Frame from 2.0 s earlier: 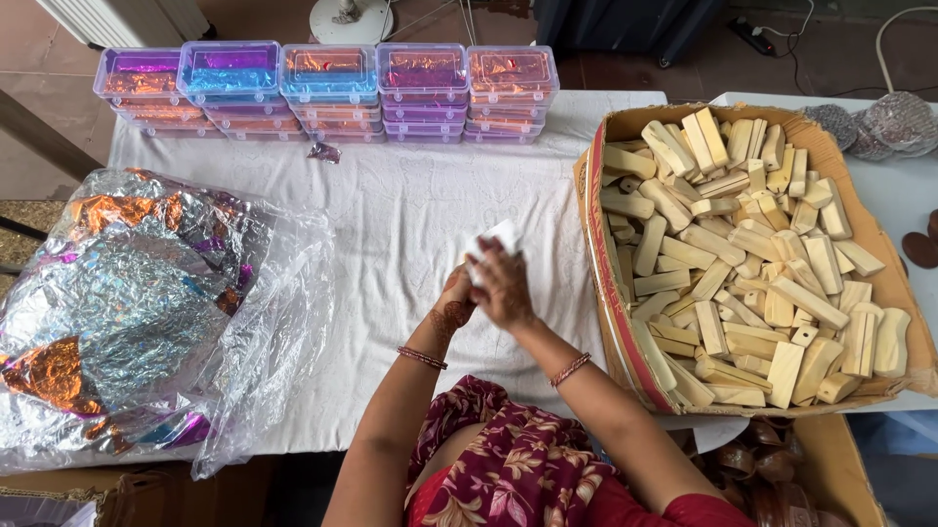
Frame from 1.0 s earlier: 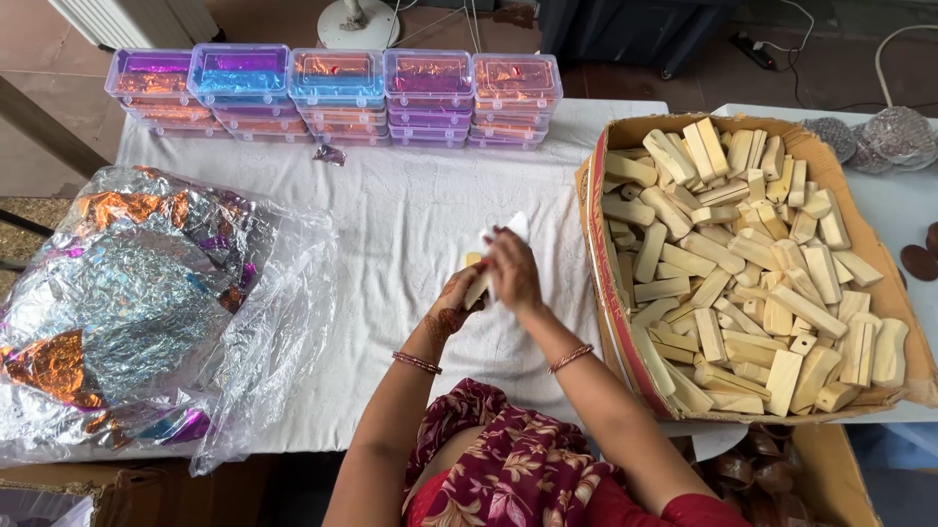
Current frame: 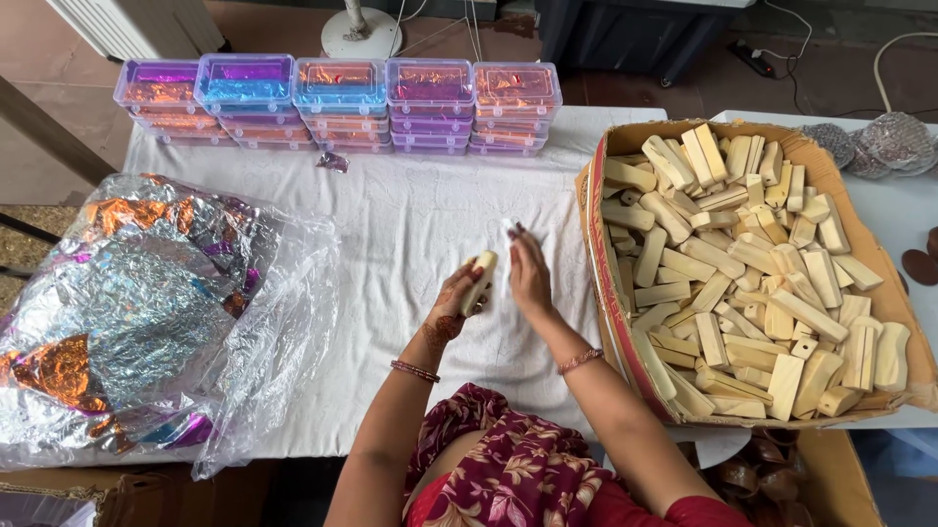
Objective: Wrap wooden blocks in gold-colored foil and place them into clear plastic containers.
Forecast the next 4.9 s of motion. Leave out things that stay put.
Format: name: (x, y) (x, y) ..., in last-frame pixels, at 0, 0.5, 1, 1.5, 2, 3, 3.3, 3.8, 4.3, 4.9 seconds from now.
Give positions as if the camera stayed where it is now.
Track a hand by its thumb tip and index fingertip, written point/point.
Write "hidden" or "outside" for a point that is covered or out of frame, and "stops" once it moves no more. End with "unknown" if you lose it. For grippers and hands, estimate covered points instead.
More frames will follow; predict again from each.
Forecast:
pale wooden block: (478, 283) (469, 277) (470, 274) (476, 274) (477, 275) (473, 280) (472, 283) (483, 283) (473, 282) (452, 293)
white wiping cloth: (511, 237) (501, 255) (478, 274) (473, 281) (479, 277) (464, 278) (501, 258) (512, 253) (501, 270) (482, 278)
left hand: (478, 272)/(479, 261) (456, 267)/(467, 259) (453, 266)/(473, 267) (460, 265)/(474, 259) (460, 264)/(481, 263) (458, 264)/(483, 262) (465, 263)/(479, 260) (474, 270)/(484, 257) (455, 262)/(474, 251) (451, 281)/(443, 267)
right hand: (512, 246)/(513, 233) (500, 260)/(490, 245) (475, 284)/(458, 274) (470, 294)/(455, 287) (458, 312)/(455, 284) (444, 322)/(435, 285) (505, 242)/(503, 222) (520, 232)/(524, 218) (510, 248)/(506, 236) (463, 314)/(468, 275)

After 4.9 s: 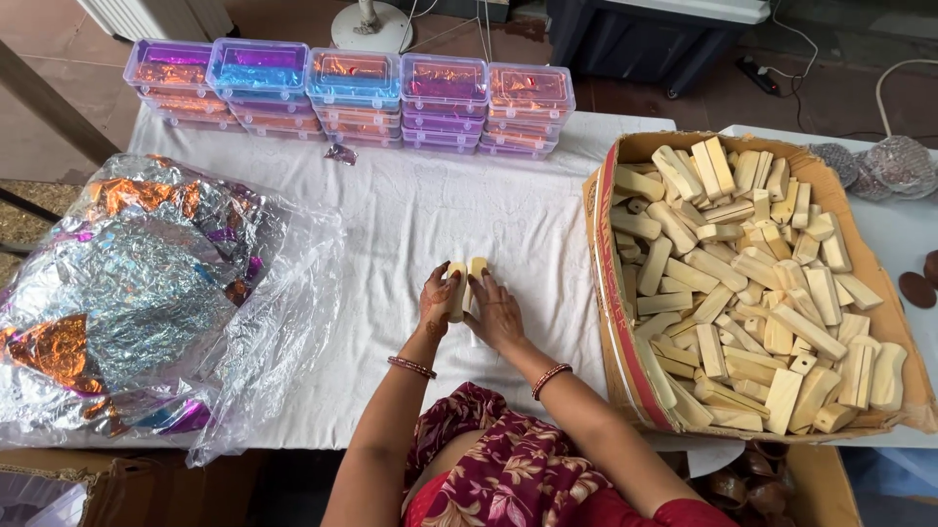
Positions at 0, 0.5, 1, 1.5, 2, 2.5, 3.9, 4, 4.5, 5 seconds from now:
pale wooden block: (456, 290) (472, 264) (482, 260) (489, 260) (492, 269) hidden (479, 292) (488, 285) (490, 289) (483, 281)
yellowish wooden block: (478, 280) hidden hidden hidden hidden hidden (504, 315) stops
white wiping cloth: (488, 276) (472, 282) (467, 273) (489, 285) (498, 272) (497, 265) (495, 255) (505, 252) (516, 250) (513, 241)
left hand: (456, 277)/(448, 263) (453, 253)/(465, 240) (453, 255)/(471, 238) (459, 258)/(483, 246) (469, 257)/(490, 250) (466, 263)/(489, 259) (469, 267)/(482, 260) (489, 273)/(497, 270) (493, 279)/(499, 270) (476, 268)/(487, 263)
right hand: (466, 311)/(473, 272) (453, 315)/(455, 296) (459, 298)/(466, 265) (461, 316)/(462, 270) (461, 299)/(476, 256) (463, 304)/(460, 276) (470, 276)/(471, 251) (500, 254)/(498, 245) (515, 244)/(508, 242) (517, 248)/(515, 240)

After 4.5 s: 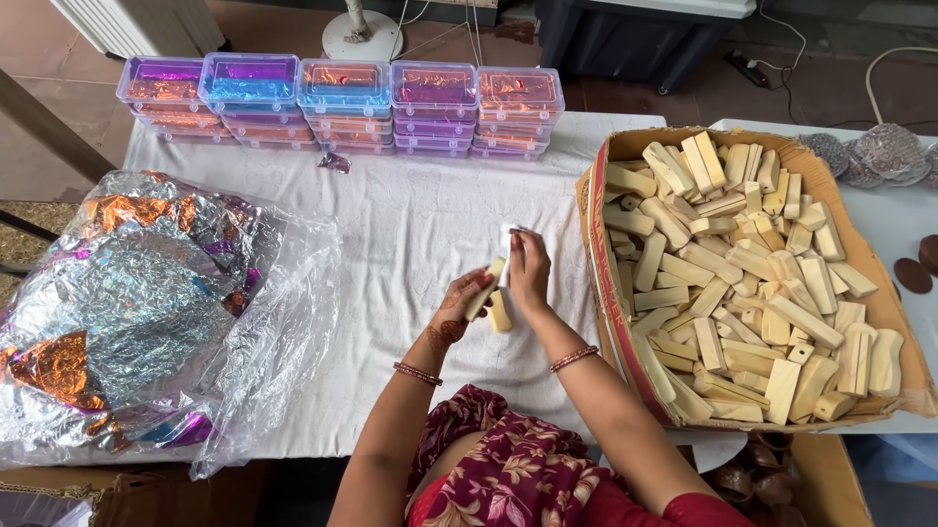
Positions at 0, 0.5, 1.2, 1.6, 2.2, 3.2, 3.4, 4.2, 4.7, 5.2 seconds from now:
pale wooden block: (484, 288) (477, 281) (463, 283) (456, 284) hidden hidden (472, 297) (486, 290) (486, 288) (471, 297)
yellowish wooden block: (498, 310) (498, 310) (495, 298) (494, 291) hidden hidden (467, 285) (480, 276) (480, 274) (467, 287)
white wiping cloth: (507, 249) (503, 240) (482, 270) (498, 315) (479, 288) (488, 265) (490, 262) (461, 277) (461, 292) (466, 287)
left hand: (486, 278)/(493, 270) (469, 268)/(481, 263) (460, 272)/(487, 266) (444, 272)/(459, 264) (471, 276)/(484, 274) (461, 308)/(448, 277) (470, 306)/(450, 282) (465, 326)/(443, 291) (468, 311)/(450, 278) (472, 313)/(447, 292)
right hand: (506, 242)/(500, 241) (507, 246)/(505, 239) (457, 294)/(456, 269) (480, 315)/(506, 276) (465, 283)/(464, 248) (442, 302)/(446, 265) (474, 291)/(472, 271) (453, 316)/(451, 296) (461, 307)/(450, 296) (459, 309)/(458, 277)

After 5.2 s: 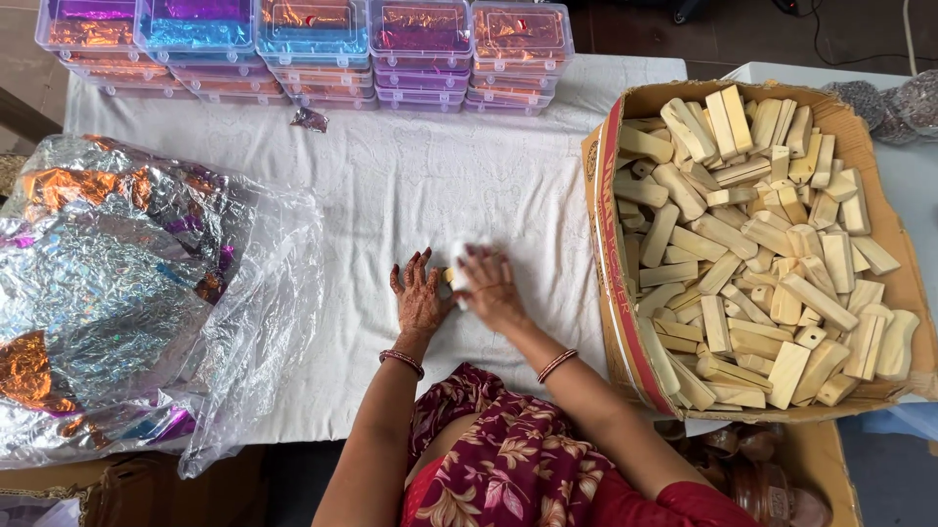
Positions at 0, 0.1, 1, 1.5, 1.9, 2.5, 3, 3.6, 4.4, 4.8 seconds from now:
pale wooden block: (465, 277) (469, 275) (465, 274) (464, 273) (467, 272) (471, 270) (476, 266) (467, 277) (510, 269) (481, 268)
yellowish wooden block: (460, 269) (464, 264) (461, 265) (460, 263) (463, 261) (467, 259) (471, 256) (466, 265) (509, 255) (492, 281)
white wiping cloth: (460, 271) (486, 254) (475, 259) (480, 253) (456, 266) (491, 246) (500, 248) (487, 251) (524, 243) (506, 225)
left hand: (466, 294)/(438, 271) (463, 292)/(439, 271) (461, 291)/(443, 261) (461, 289)/(442, 262) (455, 288)/(439, 259) (466, 286)/(445, 260) (470, 284)/(448, 259) (482, 288)/(455, 239) (482, 263)/(492, 251) (472, 256)/(481, 242)
right hand: (453, 295)/(451, 260) (475, 267)/(480, 239) (465, 261)/(470, 238) (476, 257)/(474, 239) (451, 281)/(449, 251) (491, 263)/(484, 251) (503, 259)/(498, 245) (475, 260)/(468, 248) (546, 227)/(534, 238) (512, 235)/(506, 219)

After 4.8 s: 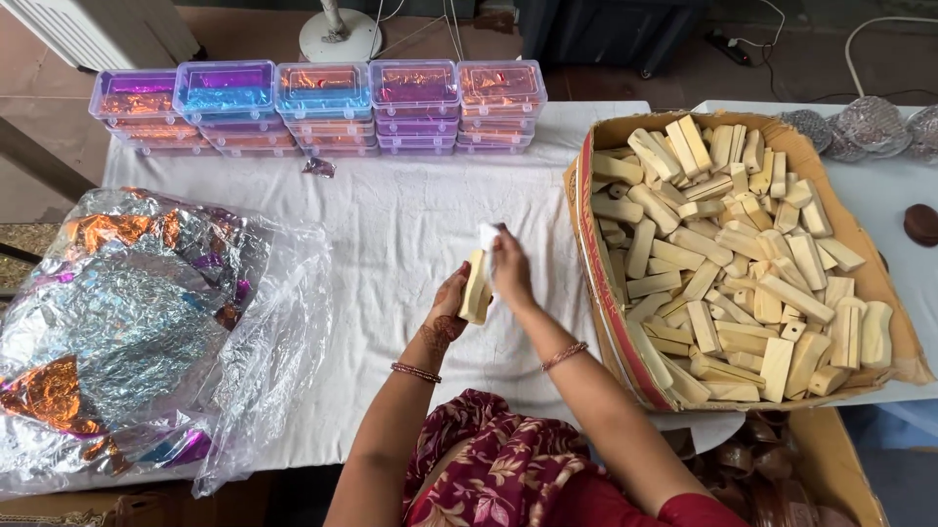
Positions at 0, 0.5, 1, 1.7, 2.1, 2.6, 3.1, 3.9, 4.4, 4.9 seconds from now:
pale wooden block: (472, 285) (480, 292) (464, 297) (485, 288) (491, 287) (460, 283) (471, 288) (452, 259) (450, 258) (448, 249)
yellowish wooden block: (482, 297) (473, 266) (462, 290) (484, 278) (483, 284) (481, 290) (480, 297) (472, 252) (472, 234) (454, 230)
white wiping cloth: (490, 240) (482, 258) (475, 274) (503, 267) (512, 240) (468, 258) (476, 240) (489, 253) (484, 272) (481, 282)
left hand: (462, 274)/(471, 262) (468, 268)/(469, 248) (469, 312)/(456, 285) (485, 304)/(481, 257) (481, 273)/(495, 271) (447, 265)/(457, 255) (466, 260)/(481, 261) (442, 252)/(436, 239) (451, 250)/(435, 228) (443, 242)/(426, 229)
right hand: (496, 248)/(490, 236) (479, 250)/(481, 243) (483, 292)/(467, 282) (519, 290)/(494, 274) (491, 263)/(489, 243) (455, 278)/(461, 236) (464, 243)/(474, 221) (476, 256)/(489, 231) (468, 276)/(488, 244) (463, 281)/(472, 257)

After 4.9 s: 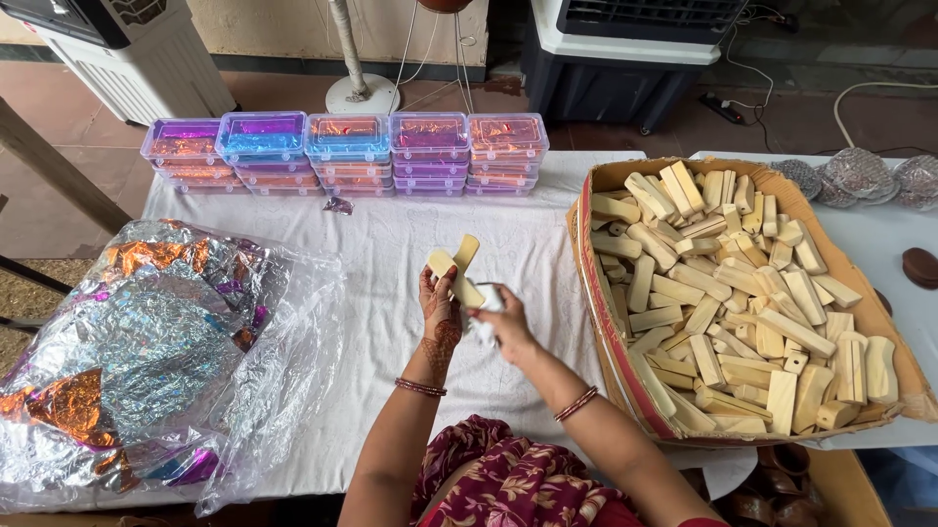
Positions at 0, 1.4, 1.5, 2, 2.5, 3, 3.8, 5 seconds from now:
pale wooden block: (456, 278) (479, 308) (476, 312) (463, 328) stops
yellowish wooden block: (462, 261) (473, 298) (470, 302) (456, 316) stops
white wiping cloth: (487, 309) (509, 286) (475, 297) (504, 298) (530, 299) stops
clear plastic bag of foil sheets: (169, 359) (169, 359) (169, 359) (169, 359) (159, 360) (151, 357) (150, 364) (151, 365)
left hand: (451, 271)/(436, 260) (477, 324)/(461, 281) (467, 333)/(460, 281) (342, 340)/(325, 329) (282, 367)/(253, 365) (288, 361)/(279, 361) (280, 337)/(258, 329) (274, 330)/(247, 323)
right hand: (470, 308)/(479, 286) (512, 267)/(516, 258) (468, 301)/(471, 290) (494, 318)/(494, 292) (481, 338)/(485, 306) stops

